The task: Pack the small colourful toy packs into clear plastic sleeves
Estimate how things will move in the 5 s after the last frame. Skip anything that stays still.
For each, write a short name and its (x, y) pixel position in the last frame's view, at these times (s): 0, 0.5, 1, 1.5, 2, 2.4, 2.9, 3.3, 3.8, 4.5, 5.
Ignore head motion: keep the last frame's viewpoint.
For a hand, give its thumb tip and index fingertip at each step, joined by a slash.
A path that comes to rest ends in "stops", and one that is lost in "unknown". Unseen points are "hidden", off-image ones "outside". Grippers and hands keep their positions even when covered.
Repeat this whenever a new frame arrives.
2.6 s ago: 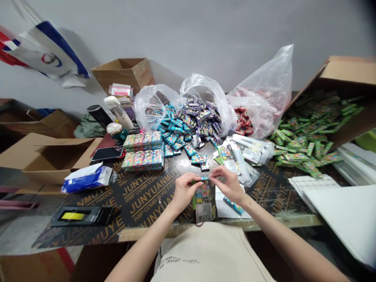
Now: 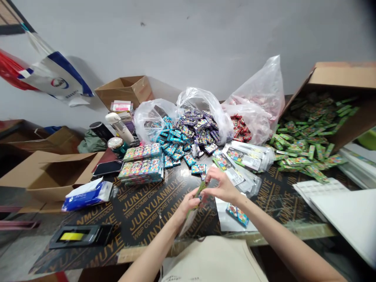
plastic sleeve with green printed card: (194, 208) (192, 206) (195, 206) (196, 193) (203, 205) (200, 208) (202, 210) (202, 212) (185, 201) (156, 198) (156, 198)
small blue toy pack: (199, 168) (199, 168) (199, 168) (199, 168) (199, 168) (199, 168) (199, 168) (199, 168) (199, 168) (189, 190) (187, 202)
left hand: (200, 199)/(206, 194) (196, 192)/(199, 189) (193, 194)/(188, 207) (197, 201)/(196, 194) (199, 194)/(201, 188) (192, 186)/(196, 185) (197, 191)/(196, 188) (199, 193)/(200, 194) (168, 185)/(167, 184) (189, 192)/(189, 194) (181, 189)/(180, 188)
right hand: (200, 193)/(206, 186) (198, 191)/(202, 165) (200, 183)/(199, 182) (201, 196)/(197, 186) (212, 173)/(206, 177) (211, 178)/(206, 178) (208, 188)/(205, 184) (207, 188)/(206, 191) (202, 216)/(198, 195) (189, 196)/(186, 178) (204, 195)/(195, 181)

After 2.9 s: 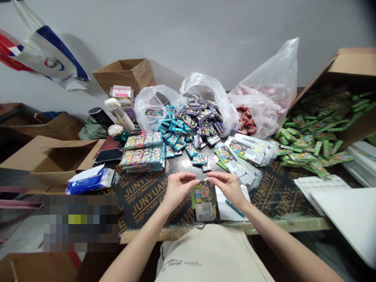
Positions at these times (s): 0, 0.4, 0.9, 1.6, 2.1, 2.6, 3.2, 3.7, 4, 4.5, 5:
plastic sleeve with green printed card: (204, 201) (204, 203) (186, 191) (157, 187) (157, 187) (161, 192) (158, 200) (171, 193) (172, 192) (175, 193) (177, 191)
small blue toy pack: (200, 160) (200, 160) (200, 160) (190, 181) (188, 192) (192, 193) (192, 187) (196, 186) (193, 184) hidden hidden
small purple toy pack: (206, 168) (206, 168) (206, 168) (206, 168) (206, 168) (206, 168) (206, 168) (206, 168) (206, 168) (204, 165) (202, 184)
left hand: (198, 182)/(198, 179) (201, 184)/(202, 185) (170, 175)/(168, 174) (190, 183)/(190, 185) (182, 179)/(181, 178) (173, 199)/(171, 179) (184, 186)/(185, 184) (183, 203)/(179, 175) (184, 202)/(179, 173) (186, 204)/(182, 175) (187, 200)/(186, 171)
right hand: (210, 179)/(207, 175) (210, 180)/(208, 182) (202, 206)/(199, 186) (190, 186)/(188, 169) (205, 186)/(197, 172) (196, 197)/(190, 190) (197, 199)/(191, 177) (202, 197)/(197, 170) (198, 199)/(202, 167) (209, 172)/(203, 155) (205, 197)/(194, 173)

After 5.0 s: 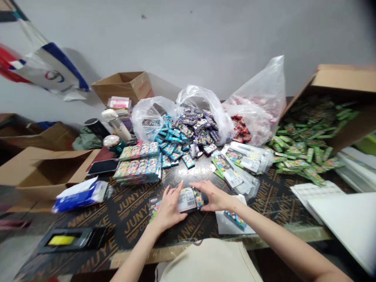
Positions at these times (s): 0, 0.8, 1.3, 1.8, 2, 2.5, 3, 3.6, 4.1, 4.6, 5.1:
plastic sleeve with green printed card: (173, 204) (178, 198) (178, 202) (177, 205) (167, 209) (167, 209) (171, 206) (188, 199) (187, 207) (189, 206) (184, 210)
small red toy pack: hidden hidden hidden (236, 133) (211, 170) (197, 189) (200, 199) (210, 192) hidden hidden hidden
small green toy pack: hidden hidden hidden hidden hidden hidden hidden hidden hidden (276, 192) (220, 199)
left hand: (184, 213)/(183, 182) (189, 198)/(180, 176) unknown
right hand: (203, 209)/(190, 184) (203, 176)/(200, 162) (234, 129)/(238, 127) (236, 131)/(237, 128) (213, 168)/(205, 163) (201, 203)/(197, 178) (206, 209)/(199, 186) (212, 208)/(214, 181) (288, 149)/(302, 148) (278, 180)/(294, 169) (215, 219)/(212, 182)

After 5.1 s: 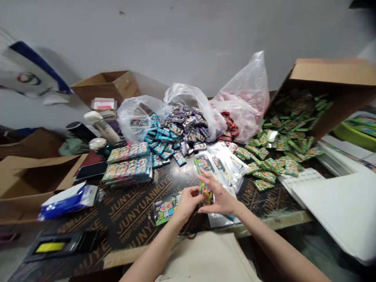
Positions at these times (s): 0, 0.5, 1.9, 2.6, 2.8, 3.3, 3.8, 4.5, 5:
plastic sleeve with green printed card: (174, 206) (174, 206) (170, 201) (188, 207) (189, 209) (188, 209) (192, 210) stops
small green toy pack: (206, 193) (194, 188) (199, 189) hidden hidden hidden hidden hidden hidden
left hand: (208, 194)/(209, 193) (195, 197)/(193, 193) (175, 214)/(172, 184) (176, 188)/(179, 182) (176, 186)/(183, 183) (180, 184)/(180, 180) (187, 182)/(186, 182) (187, 188)/(194, 186) (187, 189)/(193, 186)
right hand: (202, 213)/(198, 178) (197, 201)/(197, 175) (205, 201)/(198, 178) (189, 176)/(191, 169) (190, 181)/(194, 171) (196, 180)/(195, 173) (196, 181)/(195, 181) (229, 182)/(228, 182) (229, 189)/(229, 191)

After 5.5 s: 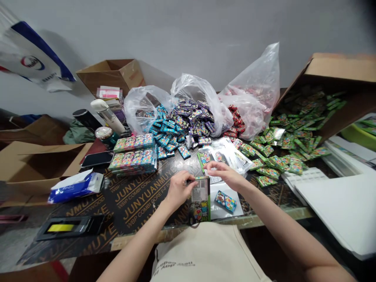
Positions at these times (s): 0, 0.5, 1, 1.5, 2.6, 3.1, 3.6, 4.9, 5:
plastic sleeve with green printed card: (200, 200) (200, 200) (178, 194) (172, 189) (178, 205) (178, 205) (179, 205) (132, 156) (132, 156)
white sticker sheet: (226, 201) (226, 201) (226, 201) (226, 201) (226, 201) (226, 201) (226, 201) (202, 184) (201, 186)
left hand: (197, 183)/(195, 182) (199, 181)/(198, 183) (180, 207)/(188, 182) (191, 194)/(198, 182) (176, 184)/(175, 184) (171, 186)/(171, 185) (176, 187)/(172, 182) (203, 189)/(203, 177) (203, 190)/(201, 176)
right hand: (209, 172)/(211, 173) (196, 178)/(199, 178) (227, 183)/(229, 182) (226, 187)/(224, 185) (182, 180)/(187, 175) (173, 179)/(178, 179) (170, 182)/(174, 177) (221, 184)/(217, 184) (218, 185)/(216, 174)

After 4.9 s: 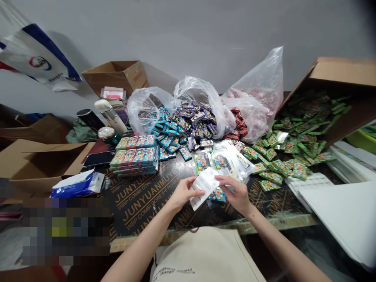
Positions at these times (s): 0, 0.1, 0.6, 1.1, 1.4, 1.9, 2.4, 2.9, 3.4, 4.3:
white sticker sheet: (204, 188) (202, 189) (199, 178) (200, 184) (201, 184) (179, 200) (206, 195) (221, 201) (227, 200) (233, 198)
colourful blue toy pack: (219, 194) (219, 194) (219, 194) (219, 194) (219, 194) (229, 195) (291, 196) (291, 196) (291, 196) hidden
plastic sleeve with green printed card: (222, 165) (222, 165) (222, 165) (222, 165) (222, 165) (222, 165) (228, 168) (224, 164) (242, 195) (241, 209)
left hand: (205, 192)/(204, 180) (204, 194)/(203, 179) (193, 181)/(187, 172) (193, 180)/(192, 178) (193, 181)/(191, 183) (173, 183)/(171, 179) (197, 187)/(195, 187) (201, 184)/(198, 184) (218, 180)/(218, 180) (198, 194)/(203, 173)
right hand: (223, 188)/(219, 187) (220, 189)/(218, 178) (212, 179)/(210, 168) (212, 179)/(210, 179) (213, 179)/(212, 187) (232, 200)/(228, 187) (216, 175)/(218, 166) (227, 168)/(225, 171) (252, 185)/(248, 182) (277, 193)/(280, 179)

